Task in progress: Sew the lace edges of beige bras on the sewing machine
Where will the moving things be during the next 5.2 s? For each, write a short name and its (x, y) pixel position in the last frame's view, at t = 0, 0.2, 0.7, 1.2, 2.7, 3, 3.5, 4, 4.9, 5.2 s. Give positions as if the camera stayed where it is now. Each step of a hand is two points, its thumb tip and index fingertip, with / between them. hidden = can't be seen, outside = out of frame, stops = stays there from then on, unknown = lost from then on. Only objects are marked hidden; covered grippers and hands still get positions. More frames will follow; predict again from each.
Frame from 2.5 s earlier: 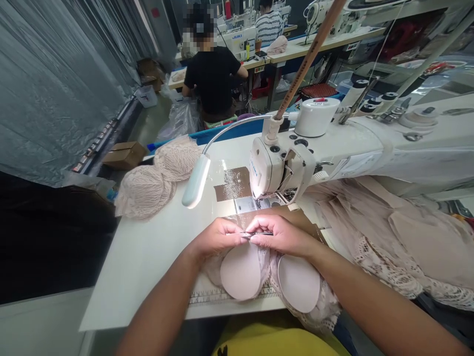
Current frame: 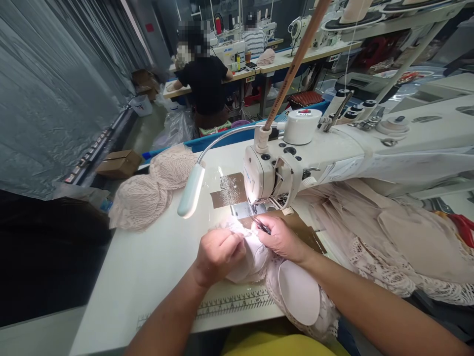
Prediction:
beige lace bra cup: (248, 257) (249, 253) (253, 252) (254, 240) (244, 228) (245, 228) (246, 226) (235, 266) (234, 284) (236, 288)
metal thread snips: (261, 225) (266, 225) (262, 236) (260, 229) (261, 235) (260, 234) (266, 227) (267, 228) (262, 236) (245, 244)
left hand: (237, 237)/(239, 246) (243, 236)/(244, 233) (253, 240)/(254, 221) (254, 232)/(256, 212) (247, 225)/(256, 218) (246, 221)/(254, 219) (243, 225)/(248, 213) (226, 245)/(224, 247) (240, 249)/(242, 251) (242, 251)/(242, 257)
right hand: (255, 230)/(261, 236) (259, 224)/(259, 229) (272, 235)/(261, 233) (272, 229)/(258, 219) (271, 234)/(263, 231) (269, 232)/(256, 222) (270, 228)/(257, 222) (266, 230)/(257, 228) (253, 236)/(247, 235) (243, 247)/(241, 248)

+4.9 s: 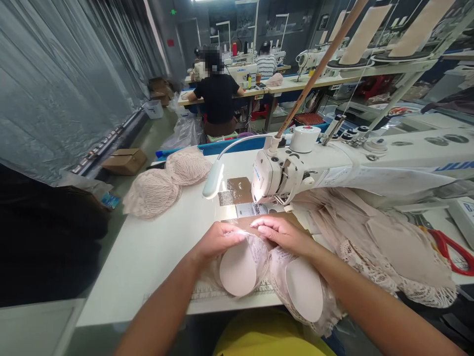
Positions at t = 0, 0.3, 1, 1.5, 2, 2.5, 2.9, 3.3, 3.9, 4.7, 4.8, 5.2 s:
beige lace bra cup: (240, 265) (240, 268) (239, 263) (142, 187) (146, 188) (153, 189) stops
beige lace bra cup: (304, 288) (304, 288) (297, 289) (187, 165) stops
metal thread snips: (265, 228) (250, 234) (302, 253) (211, 200) (220, 214) (402, 237) (453, 256) (390, 289) (260, 254) (290, 232) (296, 231) (302, 231)
beige lace bra cup: hidden hidden hidden hidden hidden hidden (421, 261) (357, 278) (192, 242) (215, 240) (215, 240) (211, 237)
beige lace bra cup: hidden hidden hidden hidden hidden hidden hidden (332, 329) (230, 272) (238, 302) (239, 302) (292, 293)
left hand: (246, 238)/(246, 241) (247, 240)/(246, 247) (236, 247)/(232, 246) (143, 202)/(148, 199) (171, 195)/(163, 179) (204, 222)/(205, 207) (311, 265)/(309, 242) (326, 321)/(321, 318) (224, 268)/(227, 248) (233, 281)/(242, 288) (236, 281)/(246, 288) (234, 259)/(237, 245)
right hand: (258, 227)/(251, 228) (248, 236)/(246, 239) (294, 253)/(302, 261) (207, 200)/(198, 195) (225, 216)/(214, 215) (390, 235)/(391, 234) (425, 247)/(431, 256) (363, 286)/(348, 286) (265, 257)/(249, 249) (289, 233)/(284, 228) (290, 235)/(285, 228) (317, 316)/(301, 301)

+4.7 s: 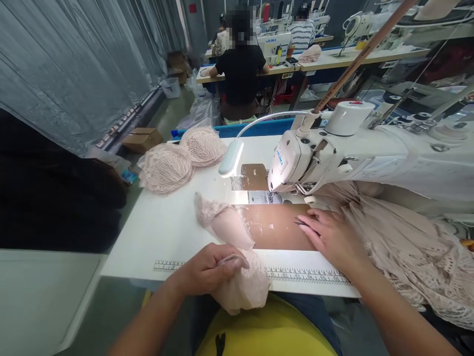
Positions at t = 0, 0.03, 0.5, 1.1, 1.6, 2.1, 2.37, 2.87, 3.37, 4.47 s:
metal thread snips: (305, 224) (312, 225) (319, 226) stops
beige lace bra cup: (225, 221) (225, 221) (221, 218) (185, 209) stops
beige lace bra cup: (243, 282) (244, 282) (301, 284) (274, 300) (289, 305) (273, 286) (272, 278) (276, 285) (264, 252) (263, 285)
left hand: (240, 262)/(248, 270) (243, 263)/(252, 271) (242, 242)/(246, 229) (276, 316)/(283, 264) outside/(270, 295) (250, 279)/(253, 277) (256, 267)/(247, 281) (258, 301)/(254, 289) (237, 273)/(257, 254) (255, 292)/(254, 276)
right hand: (304, 225)/(299, 220) (305, 227)/(299, 220) (328, 311)/(310, 293) (281, 304)/(282, 309) (276, 301)/(280, 309) (279, 276)/(265, 247) (285, 261)/(269, 240) (275, 276)/(277, 286) (282, 245)/(271, 248) (263, 267)/(270, 278)

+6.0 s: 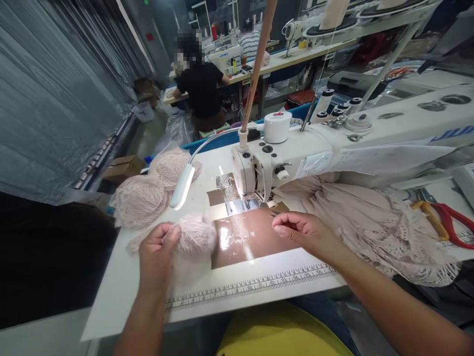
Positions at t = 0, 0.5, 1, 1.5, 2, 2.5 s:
beige lace bra cup: (191, 245) (227, 222) (230, 225) (231, 219) (226, 214) (208, 228)
left hand: (186, 228)/(184, 236) (255, 229)/(251, 239) (247, 221)/(253, 215) (245, 215)/(250, 209) (242, 214)/(246, 207) (195, 220)/(197, 209)
right hand: (274, 229)/(272, 231) (261, 228)/(256, 232) (261, 222)/(251, 220) (261, 220)/(251, 215) stops

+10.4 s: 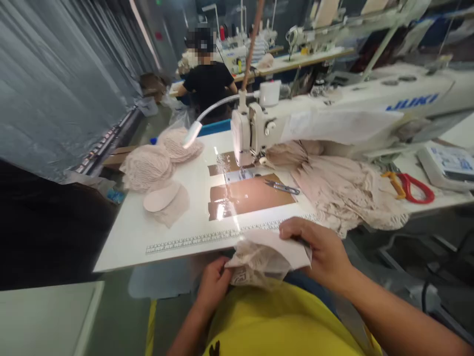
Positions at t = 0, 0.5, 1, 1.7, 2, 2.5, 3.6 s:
beige lace bra cup: (267, 259) (258, 288) (265, 270) (259, 272) (254, 264) (254, 269) (263, 265)
left hand: (236, 266)/(239, 273) (251, 291)/(246, 240) (246, 266)/(256, 262) (246, 287)/(252, 291) (255, 282)/(249, 243) (241, 279)/(255, 275) (246, 262)/(250, 270)
right hand: (282, 243)/(282, 242) (272, 286)/(263, 295) (263, 252)/(251, 245) (262, 262)/(256, 261) (263, 263)/(262, 269) (274, 249)/(278, 249) (262, 249)/(246, 226)

